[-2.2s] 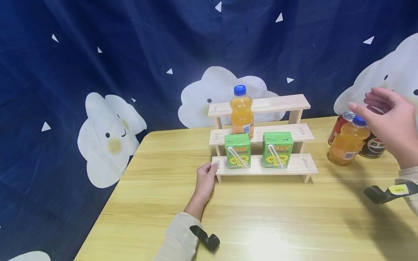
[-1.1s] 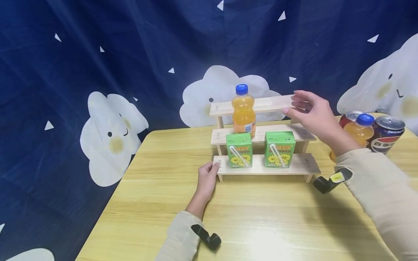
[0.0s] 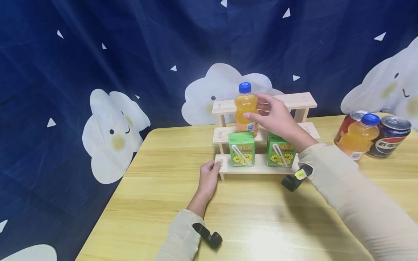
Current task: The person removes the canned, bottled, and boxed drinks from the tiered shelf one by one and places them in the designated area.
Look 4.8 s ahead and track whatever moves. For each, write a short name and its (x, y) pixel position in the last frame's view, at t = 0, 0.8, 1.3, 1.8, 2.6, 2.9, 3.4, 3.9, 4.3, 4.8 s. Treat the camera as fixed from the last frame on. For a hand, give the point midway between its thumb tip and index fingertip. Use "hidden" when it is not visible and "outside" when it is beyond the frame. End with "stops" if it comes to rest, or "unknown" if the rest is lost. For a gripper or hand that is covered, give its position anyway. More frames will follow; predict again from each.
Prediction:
orange soda bottle with blue cap: (246, 111) (247, 111) (254, 112) (265, 112) (287, 109) (298, 109) (315, 110) (336, 114) (356, 126) (368, 143)
right hand: (249, 104) (244, 104) (250, 104) (262, 102) (285, 101) (296, 100) (311, 101) (335, 107) (356, 118) (370, 135)

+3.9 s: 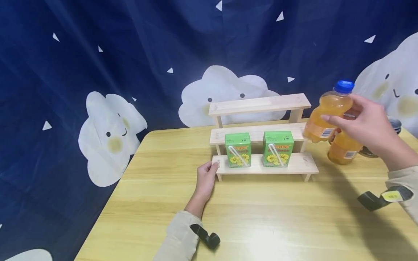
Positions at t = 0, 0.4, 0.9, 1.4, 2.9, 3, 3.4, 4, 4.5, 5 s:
orange soda bottle with blue cap: (329, 114) (355, 123) (372, 138) (391, 148) (393, 149) (394, 149) (396, 146) stops
right hand: (328, 108) (348, 118) (362, 134) (384, 145) (395, 141) (396, 140) (409, 138) (398, 133) (342, 140) (301, 143)

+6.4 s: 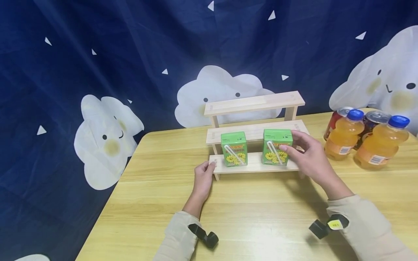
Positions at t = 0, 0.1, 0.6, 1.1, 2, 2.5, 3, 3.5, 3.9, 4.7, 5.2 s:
green drink carton with straw: (277, 147) (278, 147) (286, 147) (299, 147) (337, 147) (336, 153) stops
right hand: (282, 139) (284, 139) (293, 139) (310, 139) (348, 141) (349, 146) (351, 150) (353, 149) (356, 142) (341, 141) (312, 148)

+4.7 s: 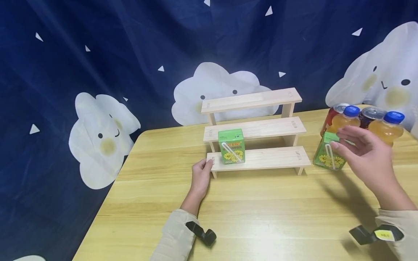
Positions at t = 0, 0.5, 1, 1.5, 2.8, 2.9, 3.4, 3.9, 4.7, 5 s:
green drink carton with straw: (232, 146) (232, 146) (232, 146) (232, 146) (231, 146) (232, 146) (235, 146) (246, 147) (262, 148) (270, 148)
right hand: (338, 138) (309, 145) (287, 146) (265, 144) (237, 141) (237, 141) (241, 143) (251, 143) (269, 144) (276, 145)

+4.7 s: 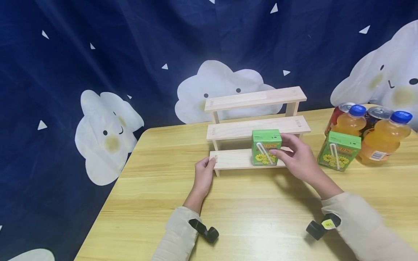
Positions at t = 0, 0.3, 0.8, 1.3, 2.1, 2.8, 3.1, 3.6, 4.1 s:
green drink carton with straw: (266, 147) (273, 147) (287, 149) (304, 152) (343, 162) (378, 174) (383, 169) (379, 165) (379, 166)
right hand: (272, 144) (280, 145) (295, 146) (315, 149) (351, 161) (391, 173) (394, 168) (392, 163) (392, 167)

